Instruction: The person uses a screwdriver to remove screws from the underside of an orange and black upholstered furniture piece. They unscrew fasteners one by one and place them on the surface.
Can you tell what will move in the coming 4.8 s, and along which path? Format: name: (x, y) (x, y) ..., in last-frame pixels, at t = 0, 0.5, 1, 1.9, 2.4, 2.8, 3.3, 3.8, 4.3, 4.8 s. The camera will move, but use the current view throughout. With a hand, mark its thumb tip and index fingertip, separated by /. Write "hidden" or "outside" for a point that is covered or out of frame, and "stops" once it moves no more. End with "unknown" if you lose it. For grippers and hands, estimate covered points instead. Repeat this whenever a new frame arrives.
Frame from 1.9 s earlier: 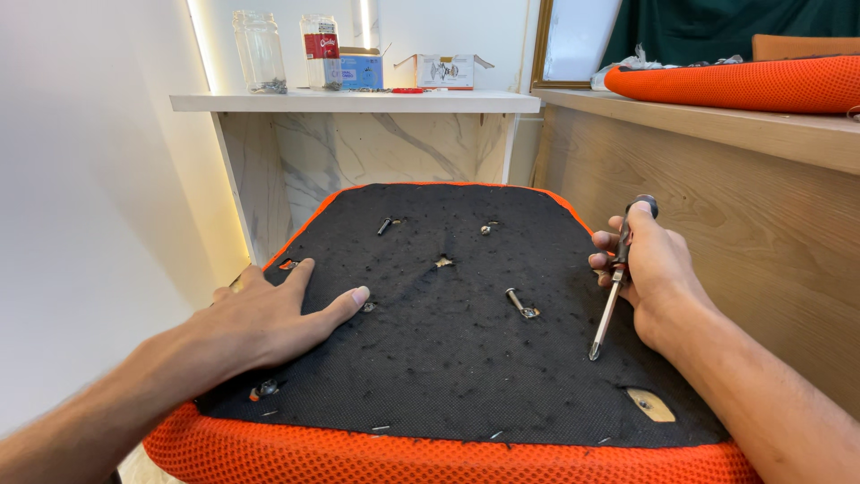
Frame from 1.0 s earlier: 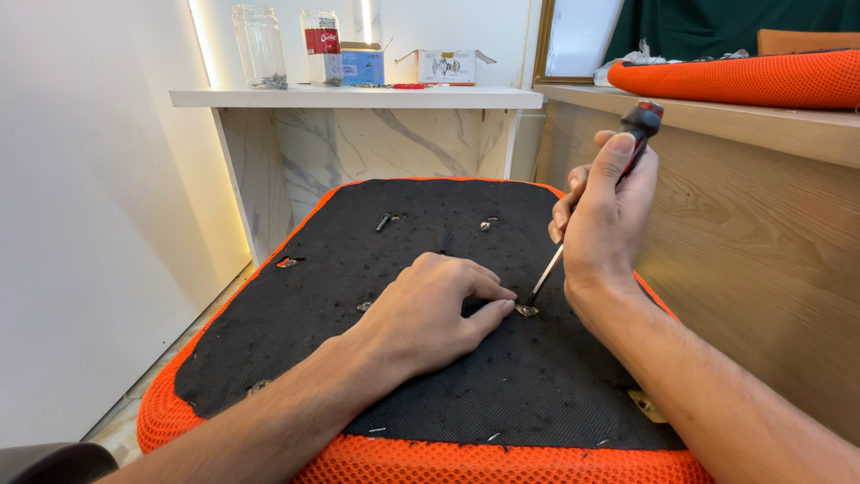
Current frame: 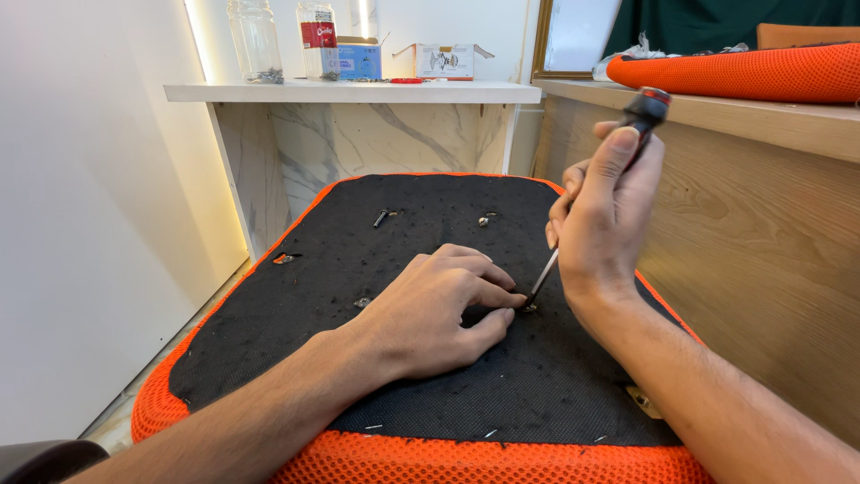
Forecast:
red and black screwdriver: (589, 199) (536, 197) (533, 199) (542, 195) (544, 196) (542, 198) (542, 198) (554, 197) (544, 198) (552, 194)
left hand: (502, 321)/(515, 304) (499, 312)/(491, 274) (502, 309)/(493, 280) (502, 308)/(492, 278) (502, 309)/(493, 277) (501, 308)/(492, 279) (500, 311)/(489, 283) (500, 309)/(492, 280) (502, 309)/(491, 280) (500, 310)/(487, 272)
right hand: (626, 127)/(595, 136) (592, 117)/(529, 158) (572, 143)/(512, 167) (583, 146)/(529, 165) (603, 139)/(537, 162) (585, 142)/(533, 167) (594, 148)/(531, 168) (602, 143)/(540, 167) (575, 146)/(543, 174) (588, 147)/(532, 170)

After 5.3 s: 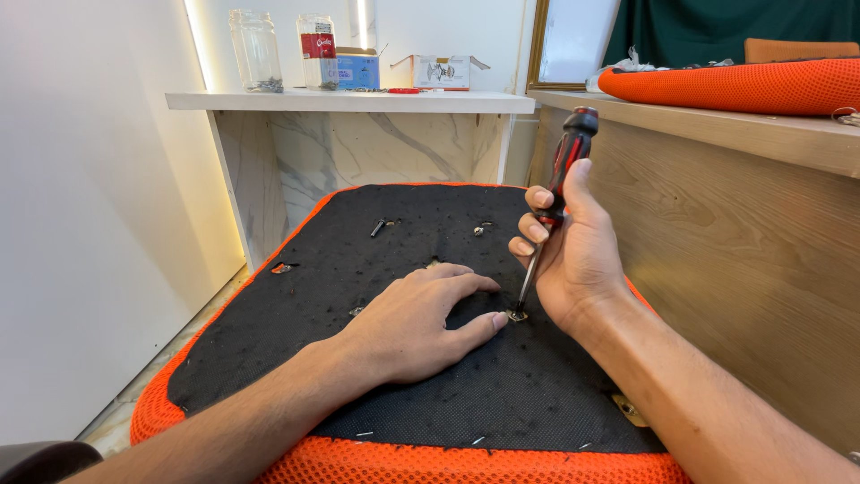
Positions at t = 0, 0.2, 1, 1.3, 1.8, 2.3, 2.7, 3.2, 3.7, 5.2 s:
red and black screwdriver: (552, 212) (541, 215) (529, 217) (530, 214) (536, 210) (521, 205) (528, 201) (527, 204) (531, 208) (539, 209)
right hand: (594, 156)/(551, 196) (584, 166)/(529, 183) (558, 169)/(522, 193) (559, 167)/(526, 190) (580, 164)/(520, 181) (557, 158)/(503, 182) (569, 150)/(509, 175) (569, 159)/(511, 180) (569, 166)/(526, 193) (583, 159)/(526, 174)

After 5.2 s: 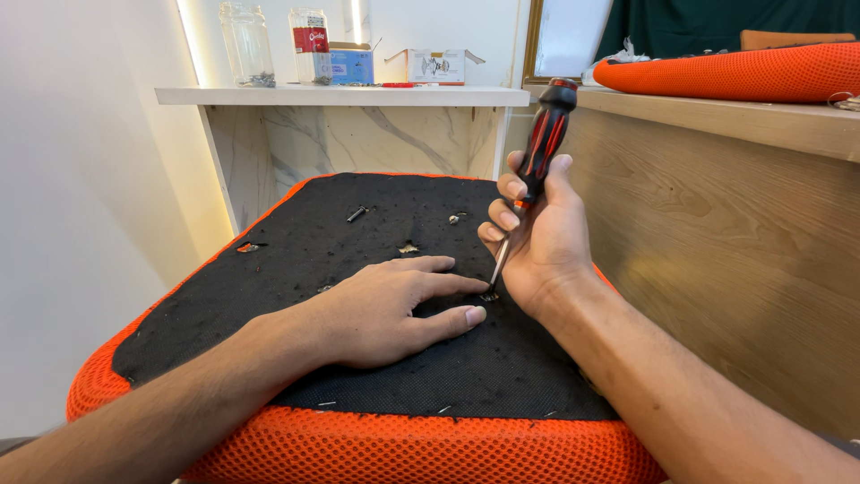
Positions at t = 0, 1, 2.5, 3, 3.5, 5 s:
red and black screwdriver: (527, 191) (517, 192) (522, 196) (524, 192) (551, 218) (539, 218)
dark metal screw: (489, 293) (489, 293) (489, 293) (489, 293) (492, 297) (443, 260)
left hand: (475, 320)/(480, 289) (476, 320)/(480, 288) (468, 309)/(438, 271) (472, 307)/(473, 284) (485, 315)/(481, 297) (440, 270)/(444, 248)
right hand: (571, 138)/(513, 155) (572, 140)/(513, 173) (568, 144)/(515, 173) (566, 138)/(505, 166) (603, 178)/(553, 183) (565, 185)/(544, 210)

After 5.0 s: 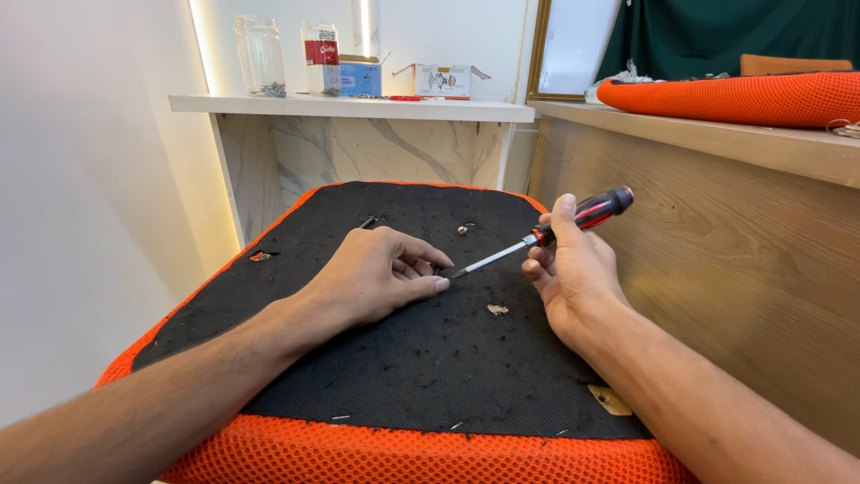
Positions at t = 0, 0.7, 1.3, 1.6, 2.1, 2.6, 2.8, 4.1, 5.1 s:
red and black screwdriver: (542, 234) (541, 234) (534, 234) (512, 225) (508, 212) (503, 214) stops
dark metal screw: (446, 274) (429, 279) (431, 278) (427, 277) (432, 274) hidden hidden hidden hidden
left hand: (444, 285)/(447, 262) (429, 296)/(427, 274) (430, 293)/(427, 271) (430, 292)/(425, 270) (431, 290)/(424, 270) (431, 290)/(424, 272) (434, 290)/(427, 273) (434, 292)/(423, 274) (436, 293)/(421, 278)
right hand: (567, 202)/(546, 226) (525, 217)/(523, 231) (511, 217)/(507, 235) (462, 246)/(463, 242) (458, 232)/(458, 251) (449, 237)/(451, 248) (451, 230)/(451, 249) (442, 247)/(442, 269) (444, 240)/(444, 264)

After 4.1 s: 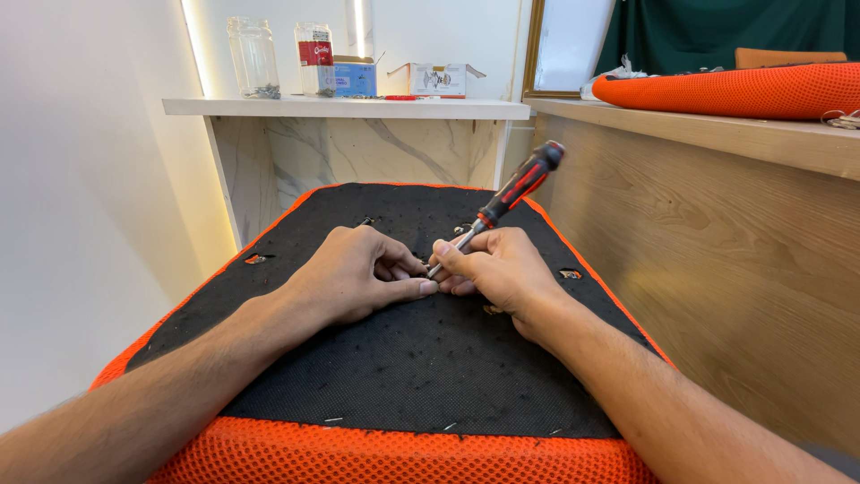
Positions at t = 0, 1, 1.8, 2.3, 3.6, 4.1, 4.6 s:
left hand: (430, 290)/(419, 273) (431, 292)/(417, 277) (424, 298)/(416, 277) (423, 296)/(421, 278) (430, 296)/(437, 276) (434, 298)/(430, 275) (431, 296)/(429, 275)

